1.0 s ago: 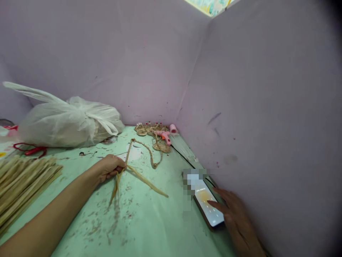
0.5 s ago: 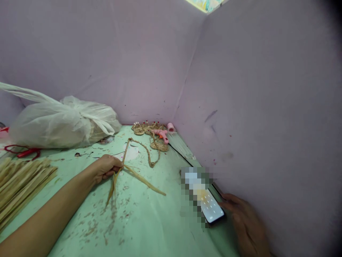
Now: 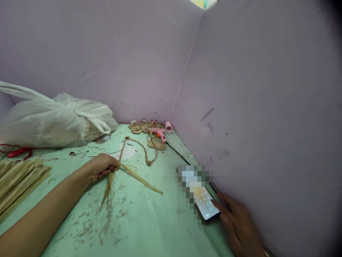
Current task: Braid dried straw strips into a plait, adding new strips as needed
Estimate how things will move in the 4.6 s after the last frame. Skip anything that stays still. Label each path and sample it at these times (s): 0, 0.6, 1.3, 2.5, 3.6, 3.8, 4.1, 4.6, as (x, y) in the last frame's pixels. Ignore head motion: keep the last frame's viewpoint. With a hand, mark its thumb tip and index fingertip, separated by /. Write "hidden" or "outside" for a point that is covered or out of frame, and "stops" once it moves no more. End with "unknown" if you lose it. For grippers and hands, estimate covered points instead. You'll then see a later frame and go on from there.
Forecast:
right hand: (223, 218)/(213, 202) (217, 222)/(204, 208) (186, 182)/(177, 177) (222, 202)/(208, 186) (118, 158)/(115, 158) (115, 162)/(114, 162) (119, 164)/(119, 165) (121, 165)/(121, 165)

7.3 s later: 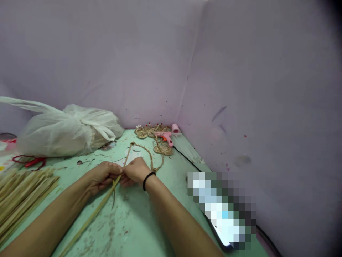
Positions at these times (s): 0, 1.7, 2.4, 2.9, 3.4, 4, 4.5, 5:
single dried straw strip: hidden hidden (34, 192) (135, 182) (145, 189) (143, 203) (137, 206) (140, 208)

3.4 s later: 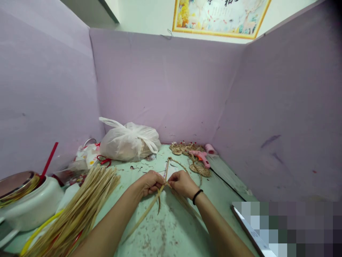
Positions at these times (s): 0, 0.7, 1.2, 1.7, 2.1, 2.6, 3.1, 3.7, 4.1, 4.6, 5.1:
braided straw plait: (165, 178) (165, 179) (164, 178) (166, 173) (165, 178) (165, 179) (167, 178) (166, 178) (166, 179) (167, 175) (168, 169)
single dried straw strip: (185, 204) (187, 217) (181, 219) (185, 222) (189, 218) (176, 202) (158, 219) (157, 220) (156, 220) (154, 223) (148, 241)
left hand: (166, 183)/(160, 183) (164, 185)/(160, 186) (159, 186)/(159, 188) (168, 188)/(168, 191) (165, 185)/(165, 187) (164, 187)/(163, 187) (164, 184)/(165, 184) (166, 185)/(165, 186) (163, 187)/(166, 187) (167, 186)/(166, 187) unknown

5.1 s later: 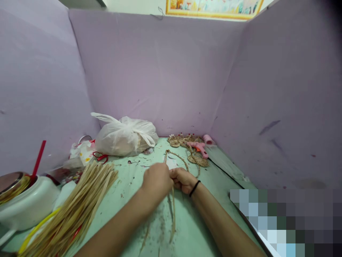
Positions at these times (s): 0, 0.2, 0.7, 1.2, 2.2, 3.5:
braided straw plait: (165, 161) (165, 170) (165, 172) (166, 171) (166, 174) (167, 175)
single dried straw strip: (146, 232) (152, 214) (151, 213) (152, 213) (153, 213) (147, 224)
right hand: (167, 177)/(169, 177) (167, 177)/(168, 177) (170, 181)/(170, 179) (171, 184)/(168, 188) (166, 178)/(168, 179) (167, 179)/(168, 179)

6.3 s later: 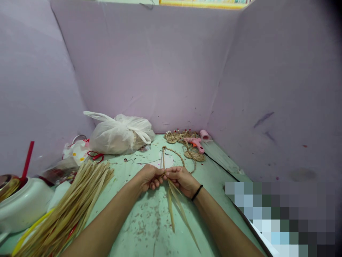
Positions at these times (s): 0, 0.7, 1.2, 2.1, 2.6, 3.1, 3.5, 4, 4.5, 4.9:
single dried straw strip: (182, 212) (184, 218) (182, 215) (180, 211) (177, 214) (176, 215) stops
right hand: (164, 175)/(164, 176) (170, 179)/(169, 182) (162, 185)/(161, 191) (163, 180)/(165, 181) (162, 178)/(162, 178) (165, 179)/(164, 178) (163, 176)/(163, 176) (162, 176)/(164, 177) (161, 176)/(163, 176) (164, 178)/(165, 176)

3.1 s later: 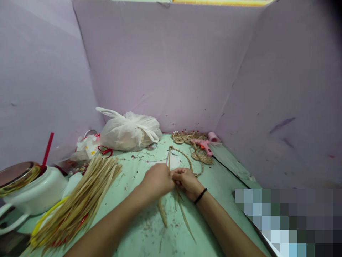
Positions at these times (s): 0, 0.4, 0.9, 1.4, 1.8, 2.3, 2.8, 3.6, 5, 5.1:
single dried straw strip: (183, 215) (183, 215) (182, 214) (182, 213) (181, 215) (181, 214) (172, 208) (147, 202) hidden hidden
left hand: (171, 183)/(171, 184) (167, 174)/(171, 176) (171, 175)/(170, 178) (172, 175)/(168, 179) (175, 177)/(167, 177) (171, 174)/(166, 176) (167, 180)/(167, 179) (166, 178)/(164, 177) unknown

